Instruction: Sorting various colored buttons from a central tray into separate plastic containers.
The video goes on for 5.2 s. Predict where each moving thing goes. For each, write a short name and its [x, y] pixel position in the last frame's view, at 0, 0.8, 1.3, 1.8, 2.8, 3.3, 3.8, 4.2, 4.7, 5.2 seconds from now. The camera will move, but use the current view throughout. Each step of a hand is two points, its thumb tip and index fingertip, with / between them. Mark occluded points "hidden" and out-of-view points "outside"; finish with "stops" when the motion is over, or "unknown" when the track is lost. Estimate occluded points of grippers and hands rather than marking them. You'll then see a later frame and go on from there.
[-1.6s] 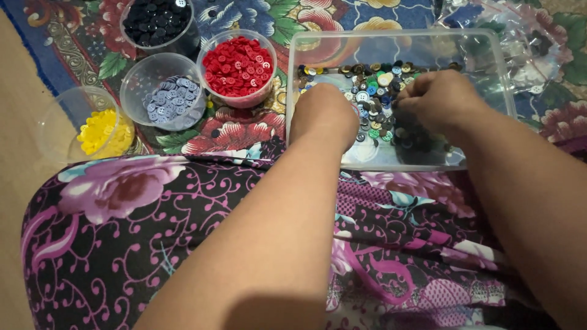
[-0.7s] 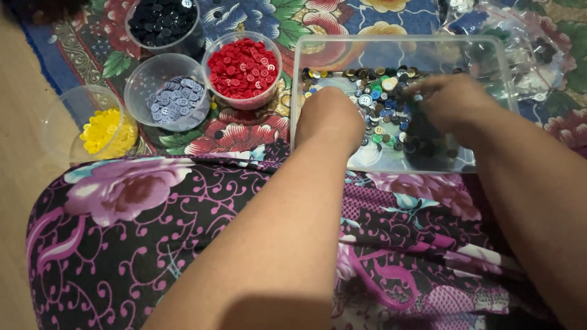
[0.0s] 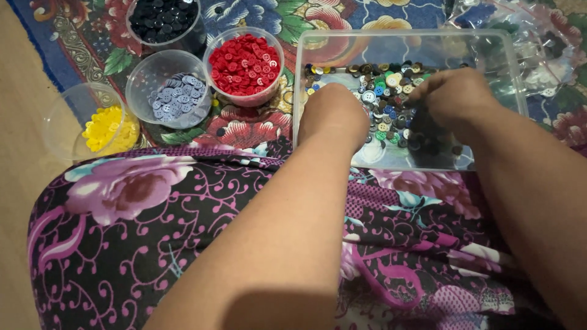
left hand: [352, 115]/[345, 116] [353, 119]/[347, 119] [355, 116]/[342, 119] [345, 118]/[342, 122] [351, 122]/[336, 116] [349, 123]/[340, 126] [343, 101]/[331, 97] [326, 73]/[319, 72] [320, 78]/[319, 59] [332, 90]/[336, 80]
right hand: [439, 104]/[413, 103] [418, 100]/[398, 68] [373, 146]/[365, 127] [436, 103]/[447, 87] [405, 134]/[409, 113] [423, 171]/[422, 157] [392, 171]/[386, 172] [364, 166]/[347, 162] [339, 137]/[328, 125] [371, 165]/[367, 163]

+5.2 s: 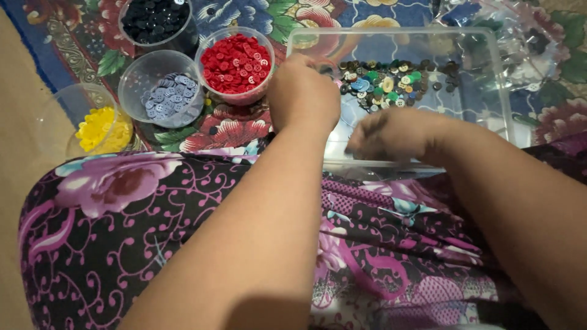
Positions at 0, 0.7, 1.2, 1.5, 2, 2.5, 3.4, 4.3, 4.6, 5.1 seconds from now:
small clear plastic bag: [326, 70] [362, 99] [363, 95] [373, 102] [367, 112] [367, 101] [359, 96] hidden hidden [333, 69]
left hand: [319, 82]/[323, 73] [382, 53]/[361, 68] [356, 82]/[351, 95] [390, 90]/[373, 96] [361, 123]/[364, 117] [363, 111]/[352, 119] [354, 109]/[350, 105] [340, 106]/[329, 106] [348, 87]/[340, 98] [336, 78]/[330, 69]
right hand: [359, 157]/[355, 155] [376, 104]/[381, 106] [377, 107]/[370, 94] [383, 88]/[382, 96] [372, 107]/[376, 117] [434, 86]/[437, 71] [367, 90]/[365, 96] [390, 96]/[384, 86] [412, 106]/[401, 97] [383, 113]/[380, 96]

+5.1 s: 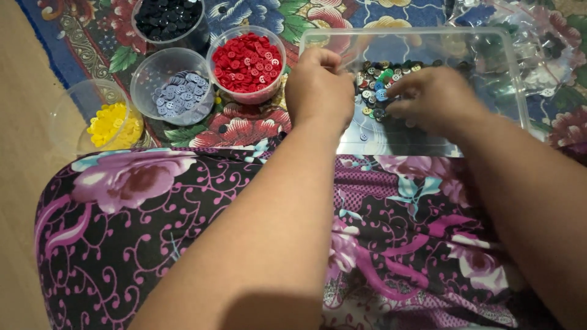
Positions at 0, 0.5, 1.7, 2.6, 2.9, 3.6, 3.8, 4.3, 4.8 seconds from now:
small clear plastic bag: [343, 70] [347, 67] [353, 65] [373, 91] [395, 80] [377, 87] [377, 89] [372, 90] [390, 107]
left hand: [346, 78]/[341, 69] [343, 82]/[342, 71] [349, 80]/[350, 74] [363, 97]/[364, 96] [399, 108]/[390, 118] [368, 82]/[364, 90] [372, 85]/[368, 94] [361, 91]/[359, 100] [394, 104]/[382, 105]
right hand: [393, 115]/[389, 97] [431, 98]/[429, 86] [429, 79]/[421, 76] [389, 90]/[387, 93] [416, 53]/[416, 65] [392, 78]/[390, 82] [389, 85]/[388, 86] [378, 96]/[381, 97] [395, 109]/[397, 111]

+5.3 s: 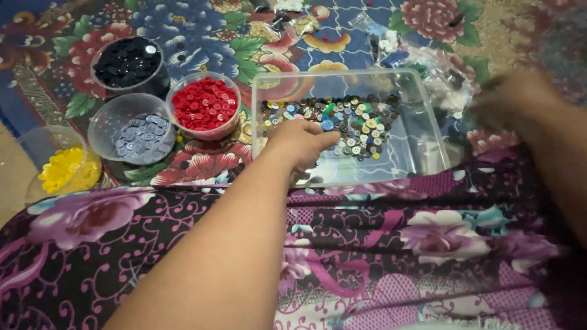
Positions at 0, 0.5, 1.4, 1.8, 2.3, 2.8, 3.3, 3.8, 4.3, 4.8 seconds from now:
small clear zip bag: hidden hidden hidden hidden hidden hidden hidden hidden [438, 91] [327, 153]
left hand: [334, 140]/[326, 145] [333, 145]/[325, 156] [335, 145]/[327, 149] [337, 146]/[323, 141] [338, 146]/[323, 143] [336, 147]/[327, 156] [337, 147]/[327, 150] [342, 146]/[324, 141] [338, 147]/[330, 149] [330, 152]/[310, 152]
right hand: [474, 117]/[481, 102] [482, 157]/[494, 152] [444, 127]/[449, 125] [453, 138]/[459, 147] [447, 143]/[451, 147] [454, 147]/[450, 149] [447, 131]/[448, 132] [442, 132]/[449, 134] [440, 73]/[448, 67] [326, 148]/[338, 153]

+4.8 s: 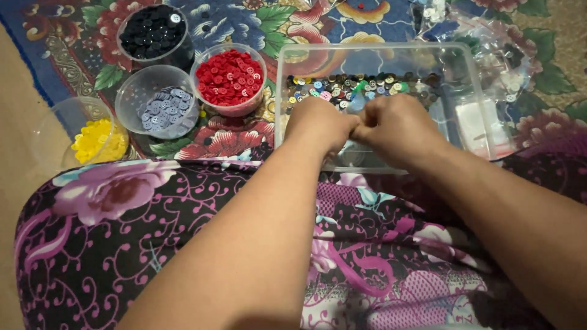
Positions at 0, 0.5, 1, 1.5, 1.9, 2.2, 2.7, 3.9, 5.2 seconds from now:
small clear zip bag: [353, 134] [349, 132] [356, 133] [361, 126] [359, 124] [360, 123] [353, 112] [357, 121] [359, 131]
left hand: [358, 133]/[335, 133] [350, 119]/[329, 124] [340, 120]/[328, 121] [362, 130]/[353, 106] [354, 120]/[347, 117] [363, 130]/[346, 117] [347, 118]/[342, 115] [352, 123]/[343, 119] [340, 118]/[344, 103]
right hand: [353, 128]/[366, 135] [351, 124]/[355, 126] [358, 133]/[356, 127] [356, 123]/[346, 115] [358, 121]/[350, 117] [363, 119]/[356, 117] [405, 98]/[403, 94] [415, 91]/[419, 96] [397, 77]/[397, 85]

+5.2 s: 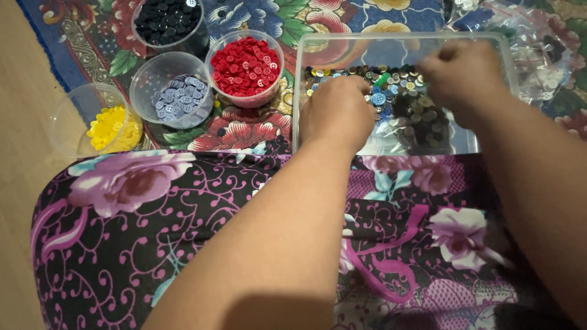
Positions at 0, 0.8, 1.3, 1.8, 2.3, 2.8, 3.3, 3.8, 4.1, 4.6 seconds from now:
small clear zip bag: [382, 124] hidden hidden hidden [379, 116] [389, 107] [381, 94] stops
left hand: [362, 110]/[366, 94] [362, 129]/[366, 135] [361, 131]/[359, 132] [349, 115]/[345, 127] [367, 108]/[356, 98] [396, 134]/[383, 96] [387, 115]/[371, 78] [387, 116]/[365, 77] [381, 107]/[368, 84] [380, 114]/[371, 86]
right hand: [426, 66]/[424, 74] [392, 136]/[410, 130] [384, 129]/[388, 132] [375, 146]/[377, 143] [378, 111]/[386, 115] [388, 98]/[404, 103] [394, 85]/[391, 91] [387, 85]/[391, 94] [393, 87]/[397, 95] [408, 79]/[393, 62]

